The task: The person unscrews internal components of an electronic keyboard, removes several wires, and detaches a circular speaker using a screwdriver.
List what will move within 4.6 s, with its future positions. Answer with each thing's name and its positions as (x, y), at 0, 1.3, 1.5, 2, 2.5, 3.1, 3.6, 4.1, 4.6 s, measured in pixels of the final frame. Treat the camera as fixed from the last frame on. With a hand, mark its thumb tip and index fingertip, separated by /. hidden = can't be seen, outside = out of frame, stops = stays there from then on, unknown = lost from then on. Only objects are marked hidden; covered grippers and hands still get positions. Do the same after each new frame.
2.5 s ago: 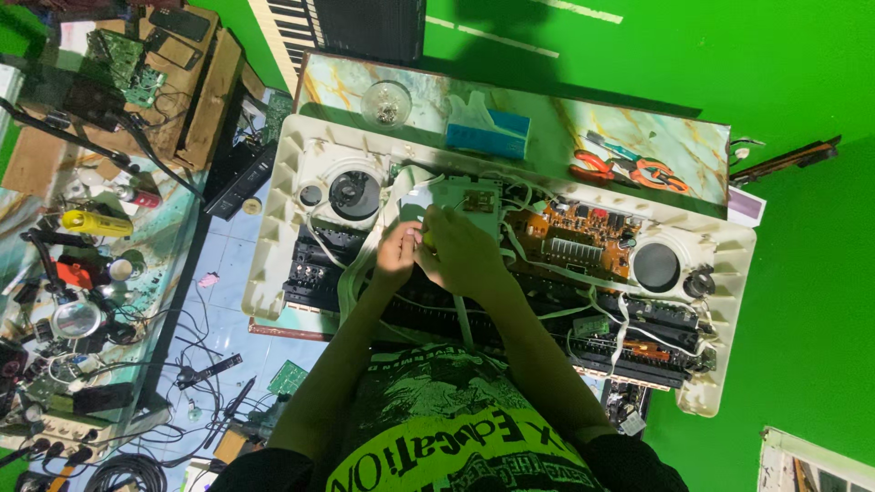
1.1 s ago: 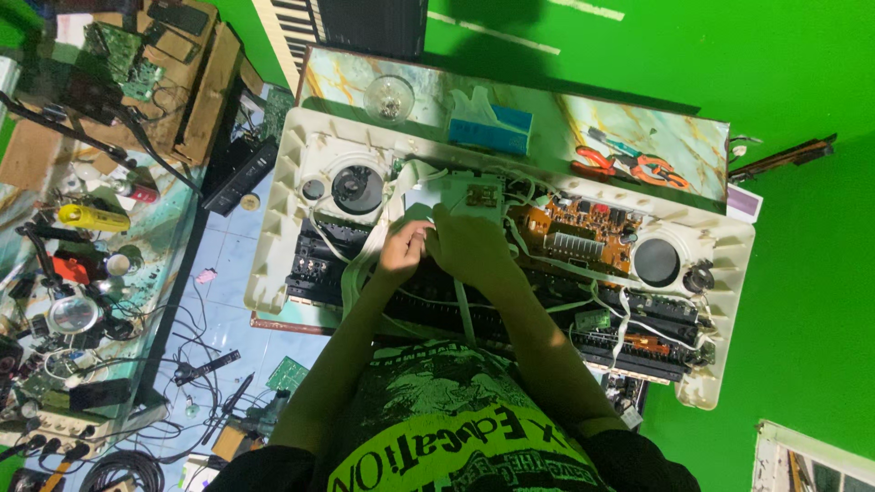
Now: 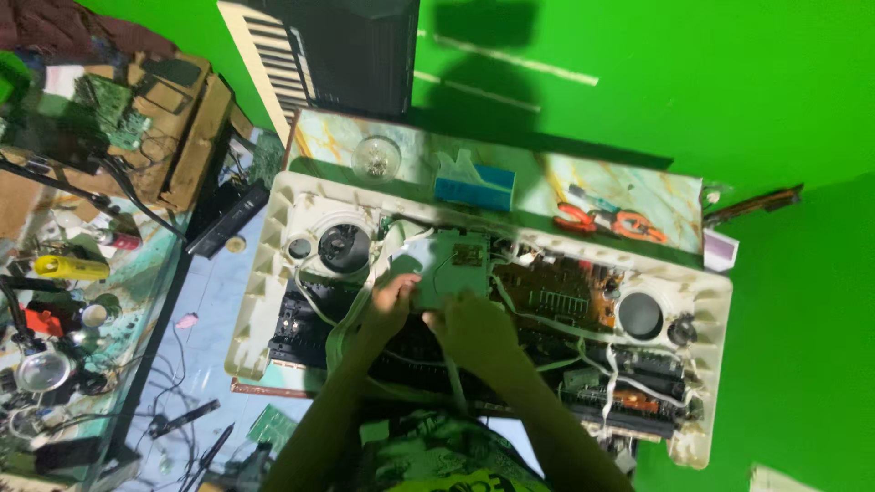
red screwdriver with yellow cap: hidden (409, 303) (411, 302) (410, 307) (405, 310) (407, 324) (403, 313) (405, 316) hidden
left hand: (408, 280)/(417, 278) (404, 296)/(410, 288) (399, 291)/(407, 284) (398, 296)/(403, 284) (399, 295)/(405, 286) (399, 297)/(403, 292) (397, 298)/(403, 289) (405, 308)/(412, 293) (421, 314)/(422, 310)
right hand: (426, 318)/(453, 313) (414, 312)/(411, 290) (408, 314)/(417, 285) (402, 310)/(408, 287) (414, 308)/(415, 293) (413, 328)/(410, 313) (409, 308)/(411, 300) (410, 313)/(402, 293) (406, 306)/(428, 289)

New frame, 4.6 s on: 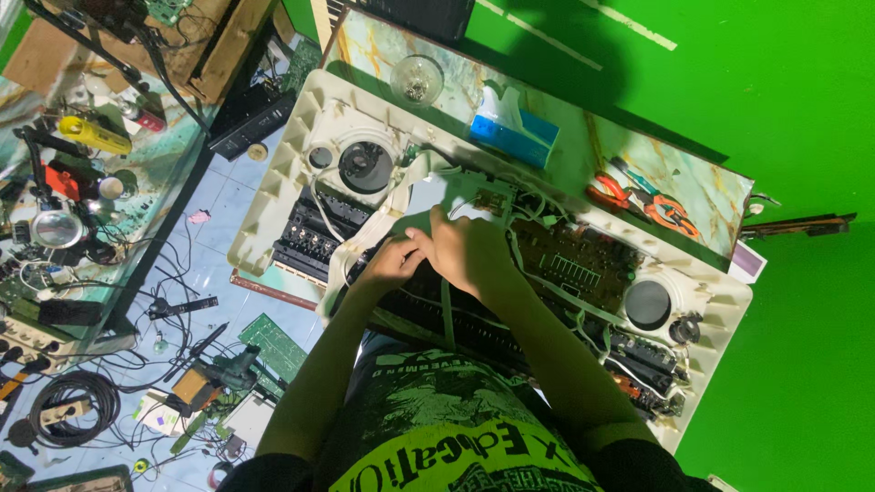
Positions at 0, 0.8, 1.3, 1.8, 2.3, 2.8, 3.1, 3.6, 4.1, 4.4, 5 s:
left hand: (425, 253)/(425, 250) (427, 254)/(430, 248) (411, 224)/(422, 217) (400, 219)/(414, 214) (400, 219)/(413, 213) (406, 216)/(416, 206) (411, 220)/(419, 212) (406, 221)/(416, 211) (410, 221)/(419, 213) (408, 226)/(420, 208) (419, 226)/(420, 213)
right hand: (416, 233)/(441, 222) (412, 235)/(429, 217) (428, 249)/(433, 249) (420, 246)/(431, 240) (424, 249)/(428, 237) (414, 239)/(411, 231) (438, 249)/(443, 244) (433, 245)/(438, 242) (426, 240)/(427, 235) (413, 244)/(416, 243) (415, 241)/(416, 241)

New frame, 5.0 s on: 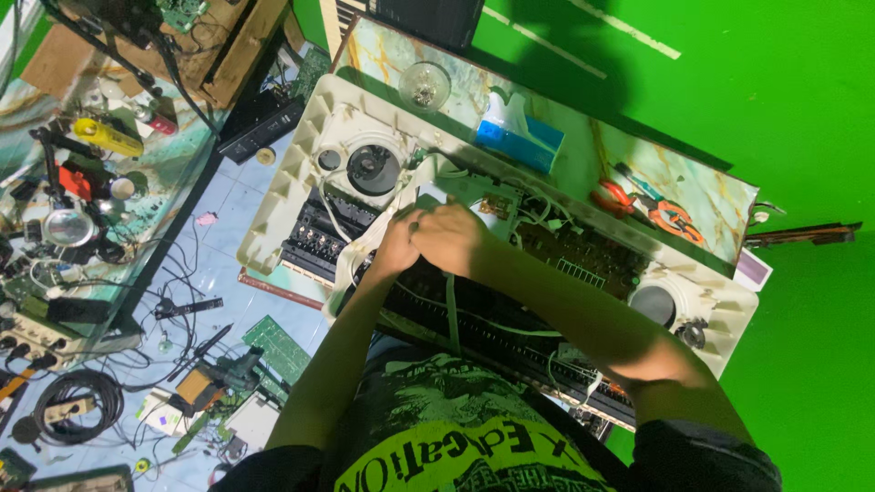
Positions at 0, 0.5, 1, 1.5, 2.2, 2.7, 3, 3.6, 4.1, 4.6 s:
left hand: (428, 228)/(429, 215) (417, 217)/(427, 209) (413, 221)/(423, 214) (427, 230)/(429, 214) (432, 236)/(432, 220) (413, 231)/(427, 212) (419, 246)/(427, 239) (423, 246)/(429, 240) (433, 217)/(441, 199) (436, 220)/(441, 207)
right hand: (426, 242)/(427, 241) (441, 243)/(444, 242) (442, 243)/(440, 242) (424, 239)/(428, 241) (422, 248)/(426, 251) (420, 239)/(418, 242) (428, 247)/(436, 251) (445, 237)/(454, 238) (440, 239)/(441, 237) (441, 240)/(446, 243)

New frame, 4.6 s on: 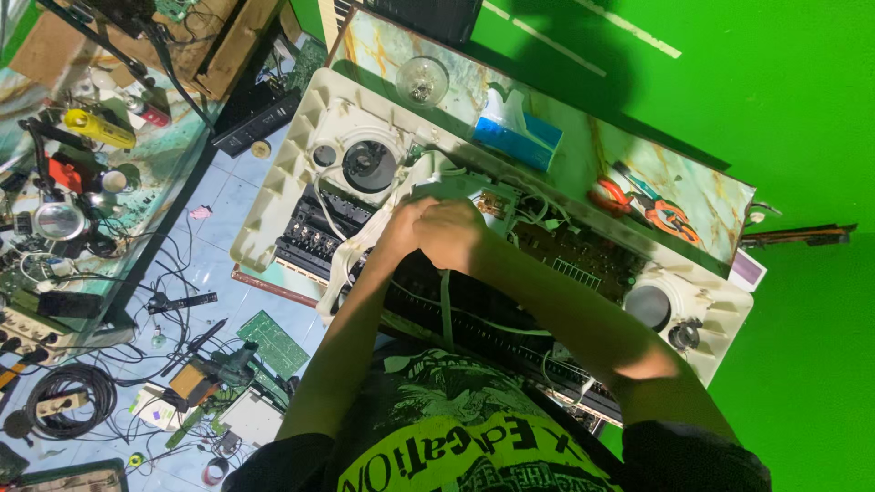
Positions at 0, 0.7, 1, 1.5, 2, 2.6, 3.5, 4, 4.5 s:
left hand: (433, 222)/(438, 209) (439, 227)/(438, 216) (437, 224)/(435, 215) (428, 233)/(437, 219) (436, 226)/(437, 221) (434, 223)/(436, 209) (427, 260)/(426, 238) (428, 254)/(425, 241) (428, 251)/(422, 245)
right hand: (438, 243)/(443, 246) (423, 238)/(427, 236) (431, 239)/(428, 237) (415, 242)/(432, 245) (433, 236)/(426, 237) (425, 229)/(409, 198) (429, 235)/(428, 209) (440, 231)/(438, 213) (442, 223)/(441, 197)

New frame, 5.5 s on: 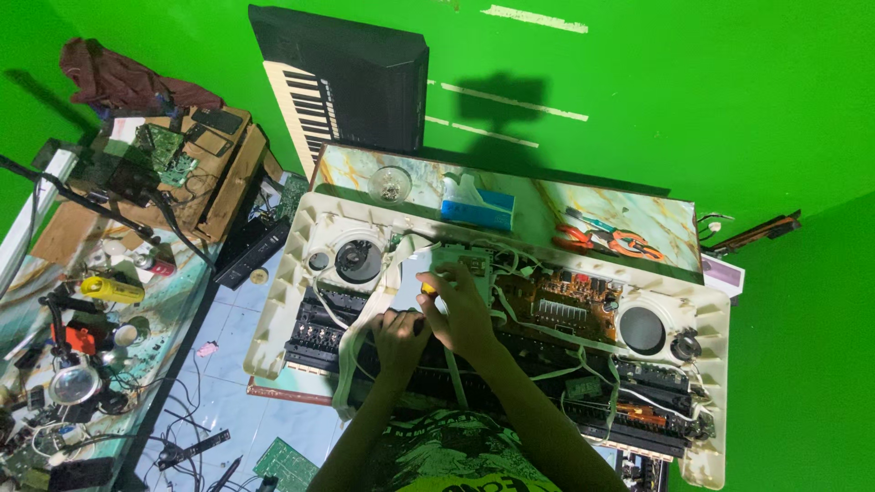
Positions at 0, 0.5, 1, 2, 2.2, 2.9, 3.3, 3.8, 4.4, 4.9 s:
right hand: (423, 299)/(422, 276) (426, 297)/(429, 273) (417, 306)/(417, 287) (418, 304)/(420, 285) (424, 298)/(416, 279) (417, 306)/(424, 277) (412, 303)/(424, 287) (407, 308)/(413, 284) (418, 310)/(417, 283) (420, 322)/(412, 285)

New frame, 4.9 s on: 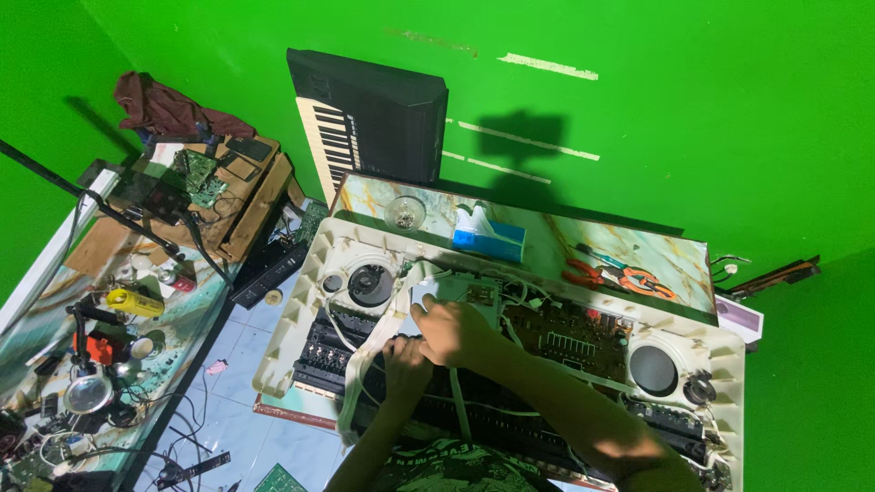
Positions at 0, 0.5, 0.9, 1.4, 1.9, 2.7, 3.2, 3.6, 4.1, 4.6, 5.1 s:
red screwdriver with yellow cap: hidden (442, 331) (442, 347) (430, 363) (428, 371) (429, 377) (424, 388) (438, 406) (438, 406) (438, 406) hidden
left hand: (427, 349)/(425, 346) (413, 342)/(410, 344) (403, 350)/(405, 351) (417, 351)/(421, 350) (411, 347)/(416, 346) (419, 346)/(423, 344) (416, 343)/(421, 343) (413, 338)/(419, 338) (413, 333)/(421, 335) (405, 277)/(408, 270) (392, 233)/(389, 228)
right hand: (428, 345)/(422, 309) (451, 332)/(459, 316) (459, 356)/(463, 343) (446, 383)/(442, 367) (437, 392)/(438, 372) (428, 400)/(432, 376) (426, 411)/(435, 385) (433, 343)/(434, 335) (424, 335)/(422, 327) (425, 280)/(427, 277) (434, 222)/(440, 222)

